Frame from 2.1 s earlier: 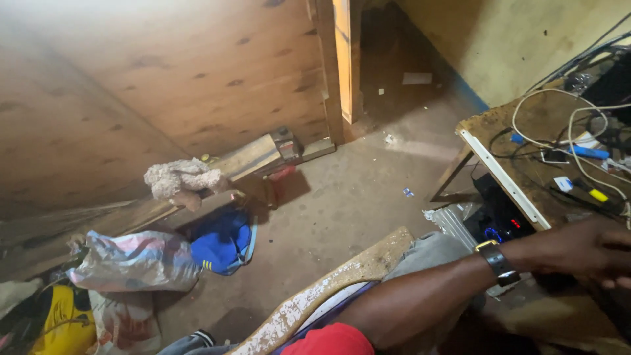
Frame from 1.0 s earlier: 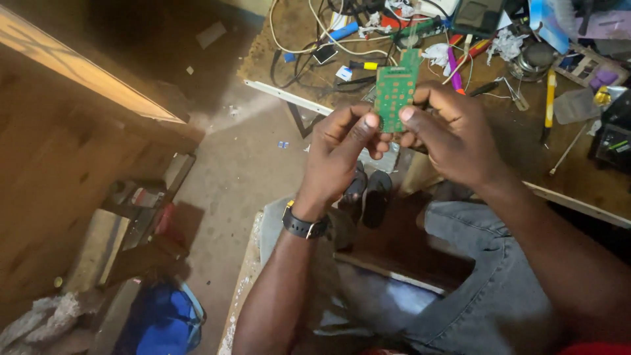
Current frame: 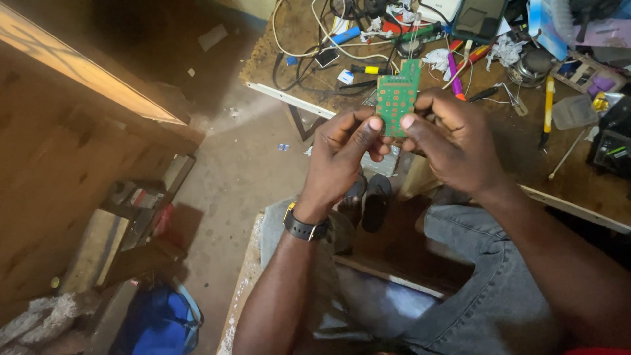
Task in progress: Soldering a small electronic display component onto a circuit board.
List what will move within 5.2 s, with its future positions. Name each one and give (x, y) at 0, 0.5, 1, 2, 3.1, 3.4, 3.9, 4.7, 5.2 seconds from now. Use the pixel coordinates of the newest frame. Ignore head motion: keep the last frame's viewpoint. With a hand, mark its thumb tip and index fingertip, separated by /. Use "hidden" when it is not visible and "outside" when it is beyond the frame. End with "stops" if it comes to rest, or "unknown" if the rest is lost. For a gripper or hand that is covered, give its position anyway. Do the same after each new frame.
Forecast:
green circuit board: (396, 101) (395, 105) (470, 49) (430, 121) (435, 127) (438, 130) (444, 127) (445, 124) (437, 130)
left hand: (376, 124)/(385, 120) (381, 126)/(384, 117) (393, 73)/(393, 78) (433, 143)/(423, 122) (418, 140)/(424, 117) (421, 138)/(426, 122) (434, 136)/(436, 115) (447, 149)/(449, 133) (418, 120)/(424, 114)
right hand: (405, 120)/(412, 127) (404, 122)/(409, 129) (469, 65)/(472, 74) (459, 121)/(457, 129) outside outside (502, 77)/(501, 81) (514, 66)/(511, 72) (531, 59)/(523, 64)

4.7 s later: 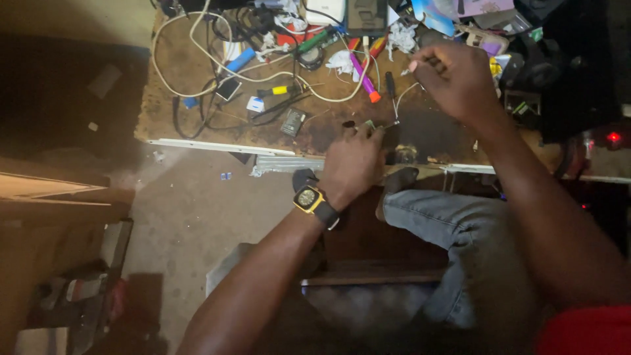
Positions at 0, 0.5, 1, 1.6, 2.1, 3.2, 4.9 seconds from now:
small LCD display module: (229, 89) (229, 89) (229, 89) (231, 89) (233, 88) (346, 108) (353, 99)
left hand: (380, 152)/(377, 135) (344, 131)/(347, 122) (360, 142)/(359, 138) (255, 97)/(237, 88) (243, 88)/(238, 87) (349, 112)/(339, 115) (351, 101)/(355, 98)
right hand: (414, 63)/(413, 67) (427, 54)/(421, 59) (455, 34)/(449, 40) (434, 47)/(430, 52) (437, 44)/(433, 50) (503, 120)/(492, 119) outside

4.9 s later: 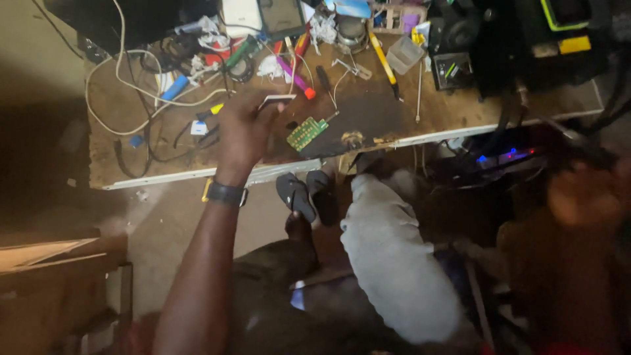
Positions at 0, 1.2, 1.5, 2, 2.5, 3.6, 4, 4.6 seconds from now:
small LCD display module: (278, 101) (418, 44) (425, 39) (425, 37) (424, 39) (437, 32) (320, 107) (301, 102)
black-handled soldering iron: (584, 146) (528, 141) (528, 145) (530, 144) (532, 141) (502, 122) (429, 125) (409, 137)
left hand: (280, 102)/(282, 98) (405, 54)/(405, 47) (404, 56)/(413, 46) (405, 50)/(412, 43) (410, 56)/(413, 46) (398, 47)/(398, 37) (321, 120)/(315, 116) (309, 118)/(304, 119)
right hand: (620, 173)/(605, 176) (564, 151)/(549, 140) (562, 153)/(546, 142) (562, 152)/(546, 141) (565, 150)/(548, 140) (532, 132)/(525, 115) (443, 134)/(432, 115) (421, 140)/(421, 132)

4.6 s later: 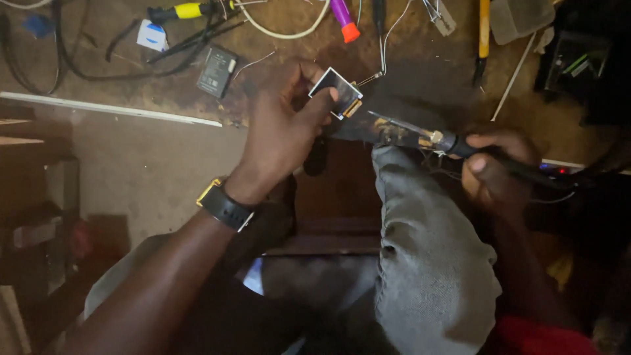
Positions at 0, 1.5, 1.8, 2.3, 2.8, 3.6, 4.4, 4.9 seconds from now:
black-handled soldering iron: (458, 146) (449, 145) (449, 144) (449, 144) (448, 145) (446, 147) stops
right hand: (476, 159)/(476, 144) (457, 164)/(465, 142) (458, 163)/(464, 141) (459, 163)/(464, 141) (459, 164)/(464, 141) (456, 164)/(461, 144) (451, 171)/(458, 146) (458, 169)/(460, 146)

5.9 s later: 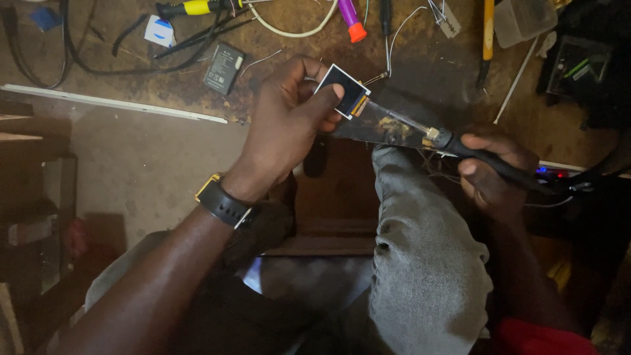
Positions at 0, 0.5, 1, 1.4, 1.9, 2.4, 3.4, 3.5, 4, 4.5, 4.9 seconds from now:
black-handled soldering iron: (453, 144) (451, 154) (452, 145) (451, 147) (447, 154) (479, 140) (459, 151) (459, 150) (462, 148) (461, 148) (458, 151)
left hand: (339, 85)/(335, 85) (339, 87)/(334, 84) (341, 87)/(334, 84) (340, 88)/(334, 86) (341, 87)/(334, 86) (333, 90)/(339, 74) (349, 104)/(343, 71) stops
right hand: (466, 163)/(471, 141) (467, 167)/(466, 147) (469, 159)/(469, 140) (468, 162)/(466, 141) (463, 165)/(460, 147) (504, 152)/(491, 132) (473, 166)/(473, 146) stops

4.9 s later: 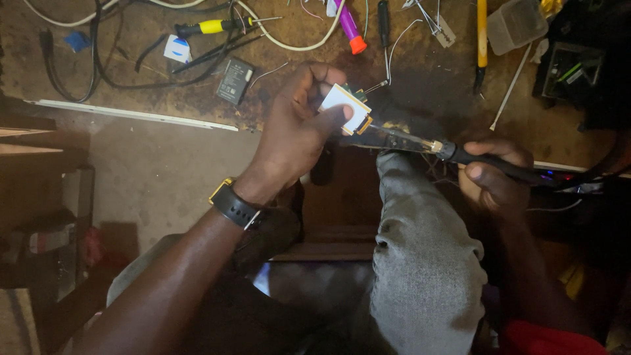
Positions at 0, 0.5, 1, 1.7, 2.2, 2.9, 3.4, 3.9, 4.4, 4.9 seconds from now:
small LCD display module: (345, 109) (346, 109) (346, 109) (346, 109) (342, 109) (319, 87) (324, 91) (330, 90) (314, 78) (337, 98)
black-handled soldering iron: (457, 154) (455, 155) (454, 156) (450, 158) (465, 154) (472, 152) stops
left hand: (352, 108)/(342, 82) (352, 109)/(342, 83) (352, 108)/(341, 84) (351, 108)/(342, 83) (348, 106)/(339, 82) (308, 94)/(313, 61) (314, 98)/(319, 59) (316, 104)/(328, 87) (311, 91)/(317, 58) (342, 115)/(339, 79)
right hand: (471, 168)/(471, 148) (469, 169)/(469, 149) (467, 171)/(468, 151) (462, 174)/(463, 153) (484, 166)/(478, 148) (490, 161)/(483, 143) stops

